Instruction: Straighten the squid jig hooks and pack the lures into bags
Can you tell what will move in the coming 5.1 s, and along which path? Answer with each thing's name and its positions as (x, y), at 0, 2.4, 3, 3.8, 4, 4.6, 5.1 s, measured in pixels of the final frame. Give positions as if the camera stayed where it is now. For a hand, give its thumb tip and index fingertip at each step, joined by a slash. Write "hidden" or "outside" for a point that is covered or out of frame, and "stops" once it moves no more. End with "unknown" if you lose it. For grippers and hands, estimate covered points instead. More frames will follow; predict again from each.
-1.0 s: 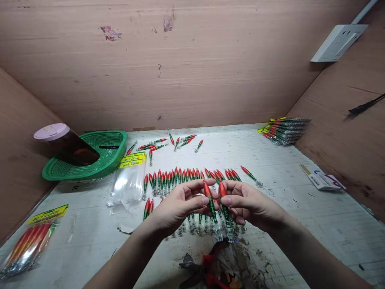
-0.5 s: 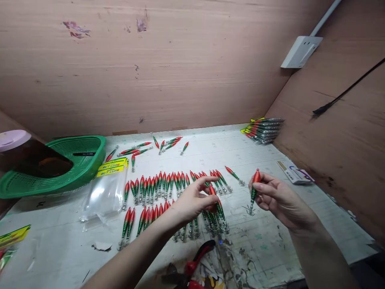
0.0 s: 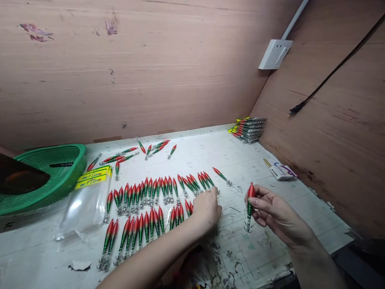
red-handled pliers: hidden hidden (198, 270) (194, 263) stops
red and green squid jig: (250, 203) (153, 240) (158, 240) (155, 239) (155, 239) (158, 238) (155, 240)
left hand: (218, 207)/(218, 192) (148, 229)/(143, 225) (155, 231)/(148, 225) (150, 226)/(146, 224) (151, 226)/(146, 224) (155, 226)/(148, 223) (151, 226)/(146, 223)

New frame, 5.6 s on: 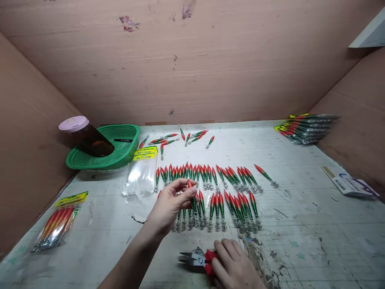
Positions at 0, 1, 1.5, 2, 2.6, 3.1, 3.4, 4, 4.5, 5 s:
red-handled pliers: (208, 261) (203, 254) stops
red and green squid jig: (193, 199) (258, 208) stops
red and green squid jig: (197, 138) (197, 138) (197, 138) (199, 147) (219, 192) (218, 195) (143, 200) (153, 201) (226, 191) (272, 200)
red and green squid jig: (211, 142) (211, 142) (211, 142) (219, 146) (236, 195) (240, 197) (280, 206) (264, 207) stops
left hand: (200, 188)/(195, 185) (228, 196)/(227, 196) (200, 138)/(198, 135) (203, 143)/(202, 144) (228, 195)/(219, 183) (221, 198)/(213, 185) (155, 197)/(147, 192) (162, 195)/(157, 192) (233, 194)/(222, 186) (185, 174)/(183, 173)
right hand: (214, 264)/(212, 263) (259, 206)/(272, 217) (216, 142)/(218, 142) (214, 142)/(214, 145) (234, 191)/(234, 190) (241, 190)/(242, 189) (265, 198)/(280, 201) (253, 191)/(267, 200) (221, 198)/(229, 199) (261, 197)/(271, 203)

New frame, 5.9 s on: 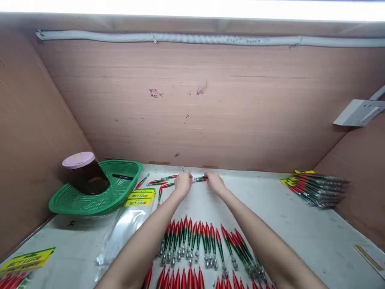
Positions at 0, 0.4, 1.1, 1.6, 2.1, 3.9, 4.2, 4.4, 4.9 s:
red and green squid jig: (204, 179) (203, 182) (209, 205) (220, 288) outside outside outside outside outside
red and green squid jig: (202, 178) (208, 192) (250, 240) outside outside outside stops
left hand: (193, 180)/(190, 176) (206, 182)/(203, 179) (214, 210)/(213, 208) outside/(225, 275) outside/(213, 265) outside/(136, 270) outside outside outside
right hand: (201, 182)/(202, 178) (208, 193)/(207, 188) (250, 241)/(248, 241) outside/(248, 269) outside/(240, 253) outside outside outside unknown

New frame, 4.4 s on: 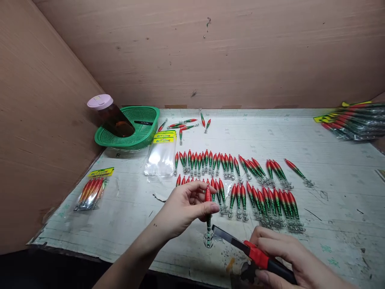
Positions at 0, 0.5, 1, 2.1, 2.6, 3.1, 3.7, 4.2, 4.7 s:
red-handled pliers: (255, 254) (258, 255) (258, 251) (255, 250) (256, 250) (257, 250) (258, 245) (260, 248) (260, 248)
left hand: (226, 211)/(216, 196) (232, 215)/(221, 202) (234, 212)/(217, 201) (232, 212)/(215, 200) (230, 212)/(215, 200) (231, 212)/(213, 201) (227, 204)/(210, 200) stops
right hand: (257, 268)/(266, 278) (266, 261)/(269, 278) (266, 259)/(268, 273) (263, 255)/(262, 270) (262, 257)/(261, 267) (266, 262)/(266, 269) (266, 257)/(272, 267) (268, 262)/(271, 272) (267, 261)/(270, 271)

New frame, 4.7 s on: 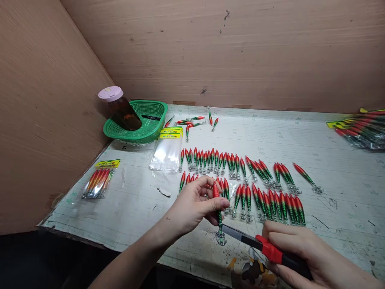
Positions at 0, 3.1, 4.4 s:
red-handled pliers: (268, 250) hidden (223, 245)
red and green squid jig: (218, 208) (178, 181) (178, 181)
red and green squid jig: (187, 132) (187, 127) (233, 164)
red and green squid jig: (215, 123) (215, 123) (252, 166)
left hand: (237, 201)/(219, 197) (190, 130)/(186, 128) (234, 162)/(233, 158)
right hand: (274, 263)/(276, 273) (212, 188)/(211, 191) (249, 174)/(245, 167)

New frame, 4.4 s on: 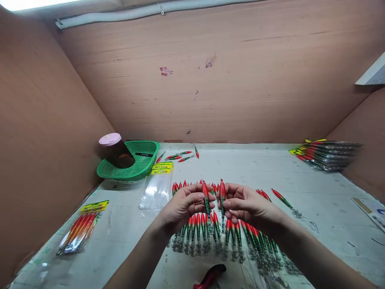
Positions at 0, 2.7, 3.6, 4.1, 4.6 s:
red-handled pliers: (206, 283) (247, 287) (253, 287) (248, 285) (250, 286)
red and green squid jig: (206, 198) (199, 239) (205, 244) stops
red and green squid jig: (223, 198) (226, 176) stops
left hand: (209, 196)/(211, 191) (208, 229)/(204, 224) (218, 240)/(206, 232) (216, 239)/(207, 232) (217, 241)/(209, 234)
right hand: (221, 206)/(221, 198) outside outside outside outside

